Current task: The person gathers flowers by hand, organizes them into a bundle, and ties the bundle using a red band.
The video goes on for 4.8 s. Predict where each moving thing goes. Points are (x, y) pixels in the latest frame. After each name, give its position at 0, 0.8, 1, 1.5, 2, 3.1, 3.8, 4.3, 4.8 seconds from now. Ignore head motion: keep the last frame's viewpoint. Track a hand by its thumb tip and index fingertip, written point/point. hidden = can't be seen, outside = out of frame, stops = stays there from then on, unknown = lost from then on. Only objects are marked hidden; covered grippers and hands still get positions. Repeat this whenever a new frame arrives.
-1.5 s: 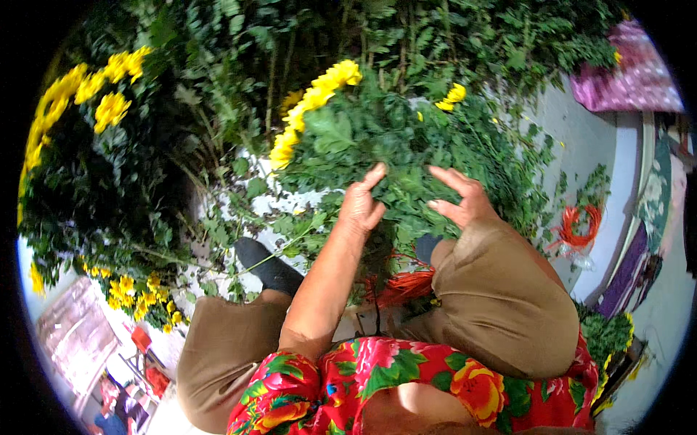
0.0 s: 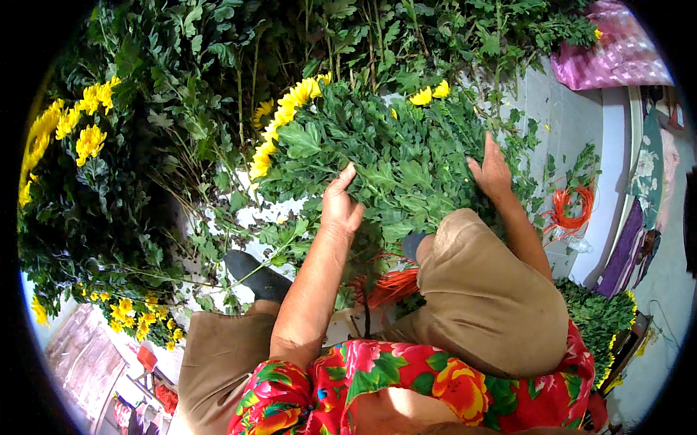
bunch of yellow chrysanthemums: (354, 154) (357, 156) (356, 154) (358, 155) (357, 157) (357, 153) (356, 153) (345, 182) (338, 187)
leafy yellow chrysanthemum stems: (468, 130) (465, 128) (463, 129) (527, 49) hidden hidden hidden hidden hidden
left hand: (351, 166)/(357, 157) (354, 164)/(360, 157) (355, 162)/(363, 155) (363, 162)/(372, 156) (362, 162)/(377, 151) (361, 161)/(371, 150) (359, 154)/(368, 150) (332, 177)/(342, 170) (328, 187)/(335, 176)
right hand: (471, 162)/(488, 135) (454, 150)/(482, 119) (458, 153)/(471, 118) (533, 56)/(538, 22) (413, 188)/(399, 147) (397, 187)/(390, 155) (411, 191)/(399, 174) (578, 157)/(580, 153) (409, 161)/(415, 150)

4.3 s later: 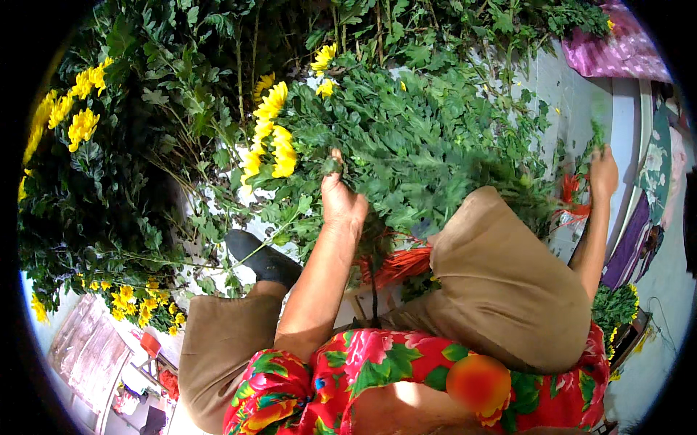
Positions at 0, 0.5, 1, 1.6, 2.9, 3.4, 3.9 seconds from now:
bunch of yellow chrysanthemums: (348, 158) (342, 163) (343, 158) (347, 140) (370, 123) (352, 118) (363, 111)
leafy yellow chrysanthemum stem: (387, 96) (382, 102) (388, 101) (511, 37) (536, 6) hidden hidden
left hand: (335, 152)/(346, 145) (331, 163)/(338, 151) (334, 158)/(343, 151) (330, 142)/(345, 132) (378, 134)/(386, 128) (363, 133)/(366, 117) (395, 154)/(390, 117)
right hand: (588, 139)/(590, 135) (416, 136)/(421, 125) (435, 133)/(437, 122) (505, 42)/(504, 19) outside (396, 121)/(373, 86) (399, 165)/(381, 83)

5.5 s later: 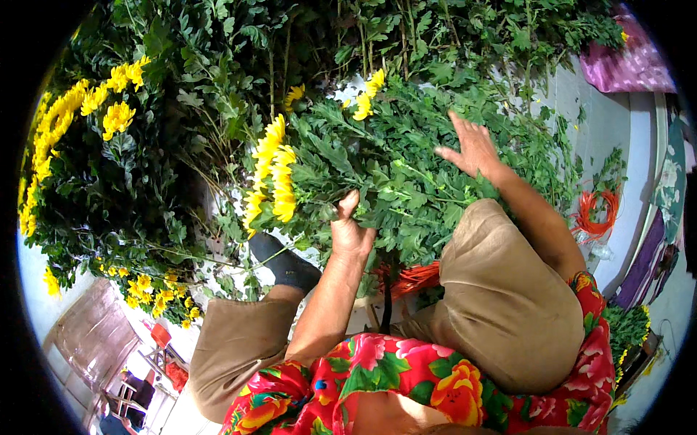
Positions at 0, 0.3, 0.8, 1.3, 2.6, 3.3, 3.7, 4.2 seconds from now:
bunch of yellow chrysanthemums: (354, 185) (348, 187) (343, 183) (348, 181) (382, 132) hidden hidden (189, 328)
leafy yellow chrysanthemum stems: (425, 122) (425, 122) (364, 104) (381, 97) hidden hidden hidden hidden
left hand: (353, 194)/(357, 175) (352, 197)/(354, 179) (349, 194)/(349, 180) (353, 193)/(355, 178) (390, 162)/(395, 141) unknown
right hand: (450, 146)/(453, 116) (445, 141)/(439, 112) (376, 124)/(377, 85) (405, 130)/(395, 81) (422, 164)/(426, 116) unknown

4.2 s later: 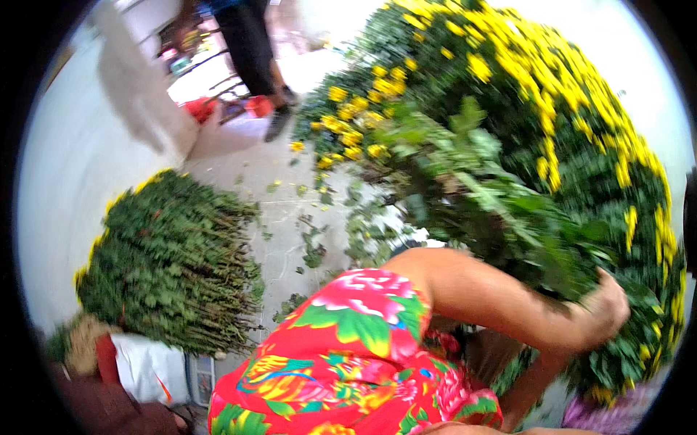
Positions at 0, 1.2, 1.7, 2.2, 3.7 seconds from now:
bunch of yellow chrysanthemums: (523, 234) (494, 287) (525, 307) (529, 316) (520, 299)
left hand: (606, 311)/(613, 293) (534, 367)/(545, 357) (484, 322)/(533, 273) (486, 289)/(505, 266) (479, 280)/(498, 266)
right hand: (539, 311)/(539, 298) (519, 319)/(531, 305) (515, 306)/(525, 292) (510, 297)/(528, 278) (508, 429)/(506, 429)

